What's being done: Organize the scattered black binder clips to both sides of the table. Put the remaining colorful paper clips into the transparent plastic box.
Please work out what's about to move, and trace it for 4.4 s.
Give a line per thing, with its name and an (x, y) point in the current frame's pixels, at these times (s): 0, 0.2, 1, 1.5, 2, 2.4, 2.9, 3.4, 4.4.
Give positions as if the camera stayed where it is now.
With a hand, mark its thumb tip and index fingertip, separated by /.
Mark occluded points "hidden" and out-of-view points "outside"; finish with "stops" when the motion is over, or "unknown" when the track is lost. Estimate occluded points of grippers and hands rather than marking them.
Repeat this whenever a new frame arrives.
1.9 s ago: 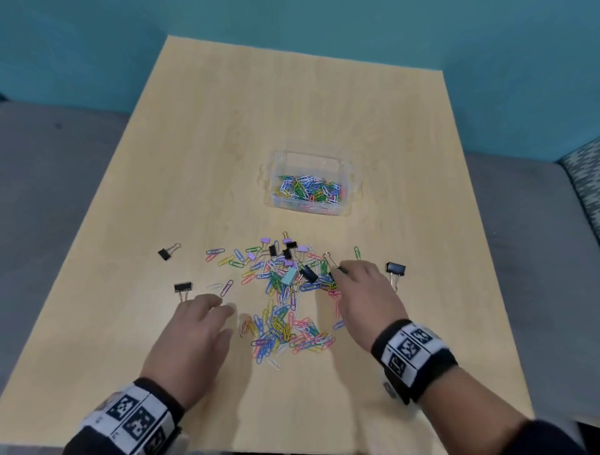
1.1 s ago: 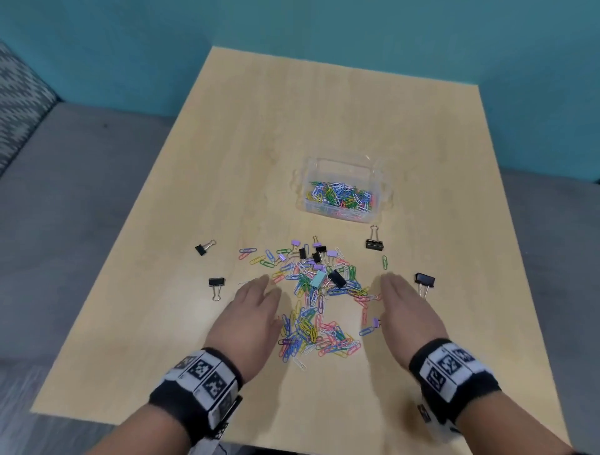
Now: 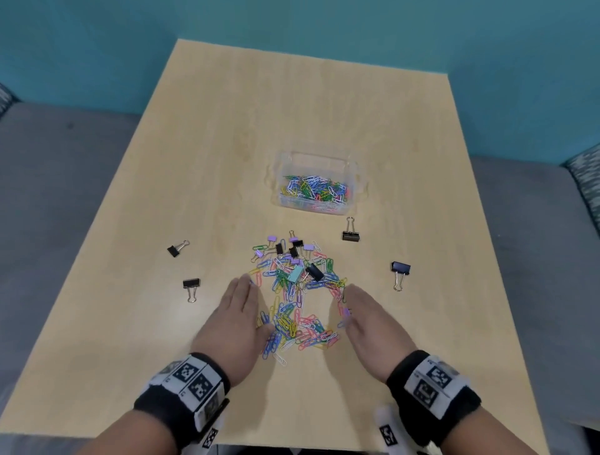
bunch of colorful paper clips: (297, 311) (299, 312) (303, 312) (300, 314) (302, 313) (301, 314) (301, 316) (293, 304) (303, 241)
small purple binder clip: (347, 312) (353, 311) (376, 305) (390, 301) stops
left hand: (272, 319)/(252, 283) (268, 324)/(254, 292) (280, 364)/(272, 329) (275, 319)/(262, 290) (286, 306)/(276, 273) (269, 327)/(257, 303) (278, 332)/(266, 287) (271, 318)/(277, 311) (277, 239)/(275, 231)
right hand: (347, 315)/(342, 292) (380, 299)/(372, 274) (399, 337)/(383, 313) (352, 335)/(338, 301) (344, 298)/(329, 261) (353, 335)/(341, 299) (342, 337)/(341, 299) (314, 331)/(306, 316) (336, 243)/(340, 241)

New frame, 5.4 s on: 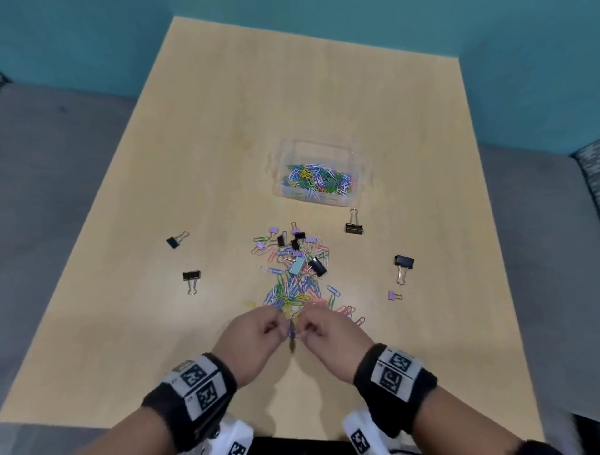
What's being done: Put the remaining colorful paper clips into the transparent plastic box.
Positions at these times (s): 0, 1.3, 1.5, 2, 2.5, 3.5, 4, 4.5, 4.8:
bunch of colorful paper clips: (294, 308) (299, 307) (298, 303) (318, 175) (300, 304) (299, 295) (301, 301) (308, 281) (325, 188)
left hand: (281, 337)/(286, 337) (275, 308)/(281, 305) (270, 308)/(273, 301) (298, 175)/(297, 168) (272, 278)/(274, 278) (288, 303)/(296, 288) (272, 307)/(281, 303) (289, 273)/(286, 265) (298, 190)/(299, 181)
right hand: (304, 336)/(299, 341) (339, 313)/(328, 311) (339, 311)/(335, 306) (343, 186)/(345, 179) (355, 287)/(350, 285) (310, 306)/(304, 291) (320, 307)/(323, 304) (336, 285)/(335, 279) (349, 197)/(350, 190)

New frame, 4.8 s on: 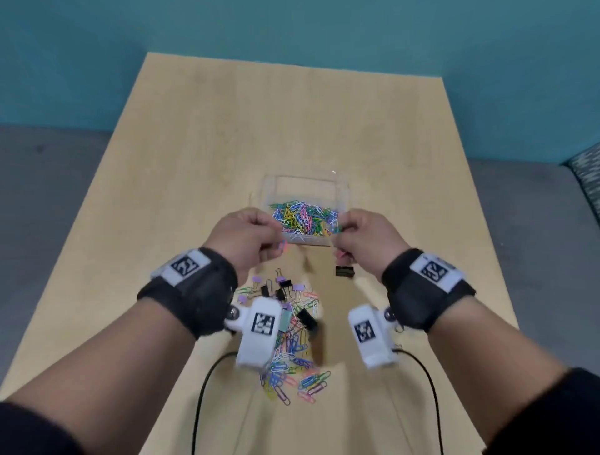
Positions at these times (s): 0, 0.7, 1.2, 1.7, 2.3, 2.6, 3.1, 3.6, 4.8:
large black binder clip: (307, 319) (307, 319) (307, 319) (307, 319) (306, 329) (319, 340) (338, 353) (368, 347) (378, 346)
teal binder clip: (285, 320) (285, 320) (285, 320) (285, 320) (290, 324) (292, 326) (247, 337) (194, 351) (183, 362)
bunch of colorful paper clips: (307, 236) (296, 362) (287, 364) (283, 371) (288, 384) (288, 384) (288, 384) (288, 384) (279, 365)
left hand: (279, 240)/(278, 231) (277, 391)/(279, 390) (254, 406)/(263, 367) (262, 378)/(261, 337) (268, 337)/(281, 320) (285, 331)/(284, 315) (295, 328)/(295, 320) (213, 359)/(210, 354) (255, 362)/(251, 331)
right hand: (336, 242)/(336, 236) (328, 389)/(331, 396) (324, 425)/(315, 379) (318, 374)/(307, 334) (328, 355)/(316, 338) (321, 349)/(328, 339) (336, 358)/(347, 364) (368, 357)/(373, 352) (329, 357)/(309, 321)

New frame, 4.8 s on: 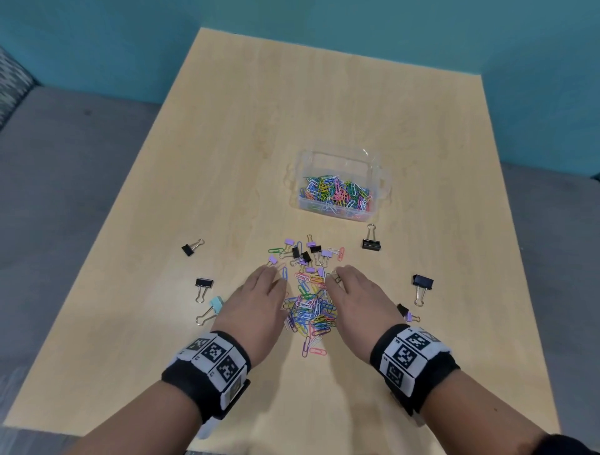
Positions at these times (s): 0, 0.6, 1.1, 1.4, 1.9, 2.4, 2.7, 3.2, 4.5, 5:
bunch of colorful paper clips: (310, 311) (309, 313) (317, 312) (318, 313) (315, 320) (313, 323) (319, 323) (314, 323) (315, 302) (339, 183)
left hand: (283, 314)/(281, 287) (279, 322)/(278, 297) (302, 321)/(301, 285) (309, 320)/(302, 288) (303, 314)/(299, 295) (302, 320)/(303, 296) (304, 327)/(304, 299) (299, 345)/(294, 306) (289, 298)/(294, 288) (325, 179)/(335, 168)
right hand: (351, 318)/(334, 285) (351, 329)/(335, 296) (348, 297)/(333, 259) (351, 326)/(334, 288) (335, 327)/(316, 286) (329, 328)/(319, 286) (344, 333)/(330, 289) (343, 342)/(334, 303) (336, 301)/(339, 298) (352, 179)/(355, 172)

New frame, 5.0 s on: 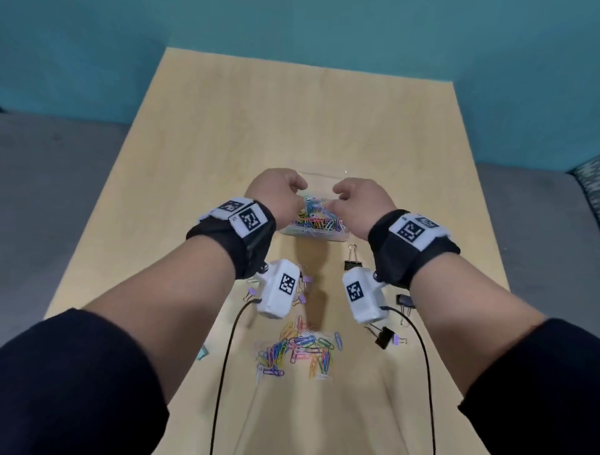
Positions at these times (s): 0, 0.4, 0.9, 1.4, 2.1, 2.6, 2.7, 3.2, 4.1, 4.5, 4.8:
bunch of colorful paper clips: (314, 208) (301, 348) (298, 341) (296, 336) (298, 338) (320, 206) (300, 342) (297, 341) (296, 363) (297, 356) (298, 355)
left hand: (299, 205)/(309, 194) (267, 382)/(273, 378) (278, 369)/(277, 316) (275, 333)/(280, 331) (263, 355)/(268, 349) (303, 206)/(312, 196) (301, 205)/(302, 191) (272, 393)/(282, 351) (261, 382)/(260, 341) (288, 357)/(296, 344) (271, 348)/(279, 348)
right hand: (327, 203)/(330, 195) (327, 390)/(323, 398) (315, 373)/(322, 324) (322, 340)/(310, 332) (333, 343)/(329, 346) (340, 210)/(335, 205) (341, 209)/(342, 193) (320, 406)/(312, 356) (341, 390)/(336, 348) (306, 360)/(302, 346) (324, 360)/(317, 357)

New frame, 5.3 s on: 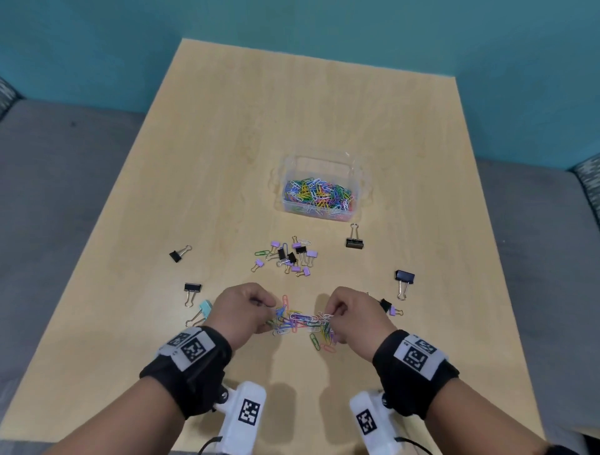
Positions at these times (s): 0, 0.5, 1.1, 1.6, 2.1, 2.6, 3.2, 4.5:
bunch of colorful paper clips: (302, 321) (322, 186) (306, 323) stops
green paper clip: (262, 252) (262, 252) (262, 252) (259, 249) (246, 248) (245, 253) hidden hidden
left hand: (269, 313)/(271, 309) (303, 182)/(300, 174) (224, 277)/(252, 264) (229, 270)/(251, 250) (234, 264)/(237, 260) (296, 265)/(308, 242) (264, 279)/(266, 260) (282, 338)/(283, 301)
right hand: (341, 321)/(330, 318) (352, 195)/(347, 186) (323, 267)/(301, 253) (309, 253)/(288, 235) (326, 246)/(318, 245) (338, 272)/(324, 244) (345, 313)/(329, 287) (333, 355)/(329, 318)

